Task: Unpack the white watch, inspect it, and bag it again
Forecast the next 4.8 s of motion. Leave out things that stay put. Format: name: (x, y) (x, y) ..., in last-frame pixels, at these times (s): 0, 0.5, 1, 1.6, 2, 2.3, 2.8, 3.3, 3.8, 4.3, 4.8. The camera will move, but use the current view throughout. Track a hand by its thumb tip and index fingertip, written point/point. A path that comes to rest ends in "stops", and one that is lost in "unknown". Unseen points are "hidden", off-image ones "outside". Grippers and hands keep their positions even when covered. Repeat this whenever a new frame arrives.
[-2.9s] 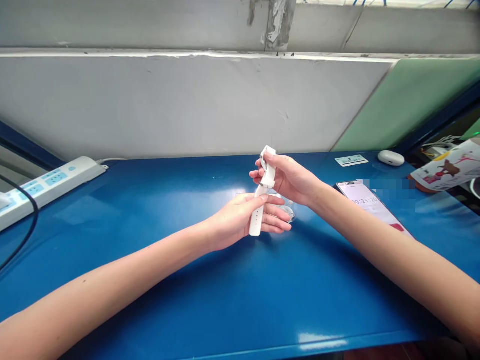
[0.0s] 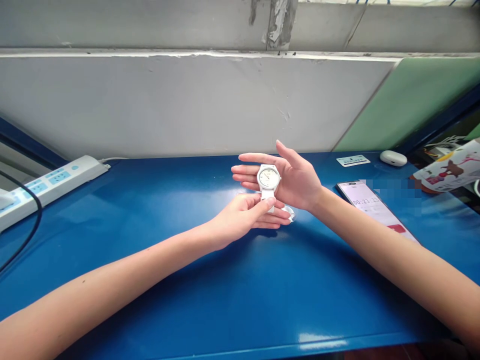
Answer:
white wristwatch: (268, 179) (266, 178) (263, 175) (263, 175) (268, 178) (273, 192) (281, 191) (295, 186) (287, 197) (283, 200) (283, 203)
clear plastic bag with white card: (281, 211) (281, 211) (281, 211) (281, 211) (281, 211) (281, 211) (270, 207) (272, 202) stops
left hand: (284, 196)/(287, 212) (277, 190)/(281, 208) (273, 188)/(281, 208) (269, 186)/(277, 203) (273, 192)/(278, 204) (265, 198)/(276, 195) (267, 220)/(265, 191) (264, 213)/(266, 193) stops
right hand: (271, 139)/(242, 161) (281, 132)/(244, 156) (283, 132)/(245, 152) (261, 153)/(246, 158) (267, 172)/(257, 165) (288, 198)/(275, 188) (298, 196)/(288, 188) (307, 190)/(301, 186) (297, 204)/(285, 197) (298, 203)/(285, 205) (296, 203)/(289, 202)

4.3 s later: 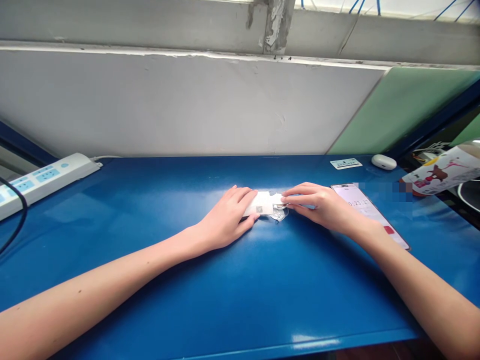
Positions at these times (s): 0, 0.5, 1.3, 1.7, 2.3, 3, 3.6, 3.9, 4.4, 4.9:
left hand: (258, 215)/(260, 196) (259, 216)/(260, 196) (259, 216)/(260, 197) (261, 227)/(258, 196) stops
right hand: (292, 205)/(279, 207) (290, 205)/(283, 204) (278, 227)/(271, 212) (288, 202)/(284, 203) (280, 218)/(270, 208) (283, 214)/(270, 214) (276, 224)/(266, 206) (274, 227)/(263, 209) (268, 227)/(262, 211) (269, 223)/(262, 213)

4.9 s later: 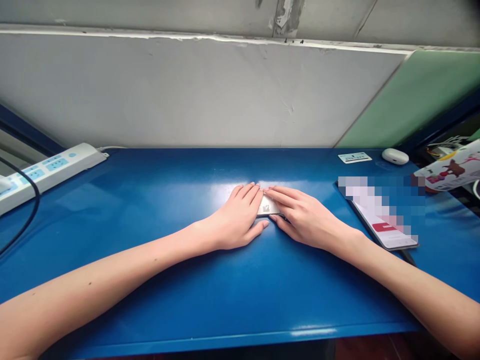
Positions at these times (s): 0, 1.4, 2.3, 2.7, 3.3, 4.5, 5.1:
white wristwatch: hidden hidden hidden hidden hidden (281, 194) (280, 207)
clear plastic bag with white card: (266, 205) (269, 202) (269, 202) (269, 202) (269, 203) (285, 191) (283, 214)
left hand: (267, 223)/(266, 195) (267, 223)/(266, 196) (267, 221)/(271, 197) (267, 221)/(266, 197) (266, 217)/(267, 197) (266, 210)/(266, 186) (272, 232)/(276, 185)
right hand: (274, 215)/(267, 205) (283, 201)/(275, 208) (274, 216)/(273, 220) (278, 211)/(270, 211) (276, 217)/(270, 217) (310, 177)/(306, 178) (288, 193)/(278, 184)

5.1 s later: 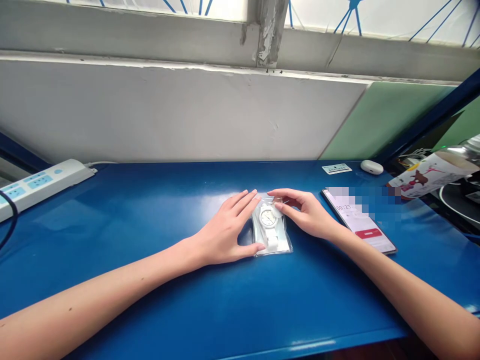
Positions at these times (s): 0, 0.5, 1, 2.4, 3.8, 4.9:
white wristwatch: (269, 220) (264, 216) (263, 215) (259, 212) stops
clear plastic bag with white card: (271, 227) (267, 224) (264, 221) (261, 217) (261, 214) (259, 211)
left hand: (261, 246)/(264, 199) (256, 234)/(258, 204) (259, 250)/(257, 203) (257, 245)/(249, 195) (252, 229)/(250, 196) (242, 224)/(249, 198)
right hand: (275, 206)/(266, 197) (277, 252)/(264, 200) (276, 249)/(265, 197) (274, 239)/(267, 194) (275, 218)/(272, 195) (280, 224)/(270, 194)

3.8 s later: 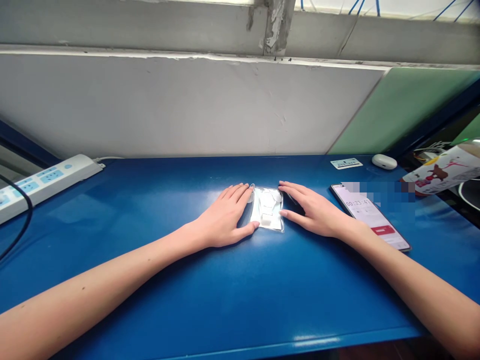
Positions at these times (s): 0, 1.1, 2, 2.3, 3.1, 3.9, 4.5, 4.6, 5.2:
clear plastic bag with white card: (268, 209) (265, 205) (267, 206) (267, 206) (271, 199) (268, 206) stops
left hand: (258, 223)/(256, 191) (248, 219)/(255, 192) (257, 224)/(251, 193) (257, 223)/(250, 193) (256, 214)/(254, 197) (255, 225)/(252, 194) (258, 221)/(253, 195) (259, 221)/(253, 195) (259, 225)/(253, 195)
right hand: (282, 213)/(278, 189) (287, 219)/(277, 189) (289, 225)/(281, 189) (290, 224)/(281, 189) (294, 202)/(284, 199) (291, 207)/(282, 190) (289, 221)/(279, 191) stops

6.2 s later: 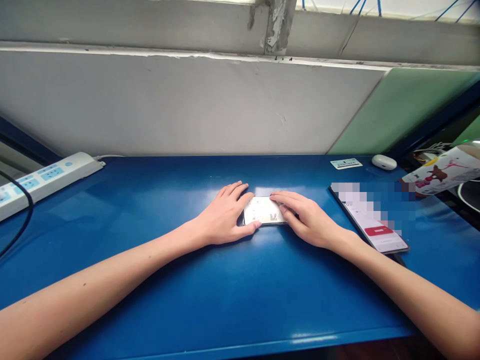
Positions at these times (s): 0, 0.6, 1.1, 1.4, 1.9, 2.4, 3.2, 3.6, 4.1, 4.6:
right hand: (284, 209)/(269, 200) (284, 206)/(269, 199) (284, 205)/(270, 204) (285, 204)/(271, 204) (284, 203)/(273, 192) (291, 202)/(278, 202) (279, 212)/(272, 207) (279, 213)/(273, 205) (280, 213)/(273, 209) (286, 210)/(280, 203)

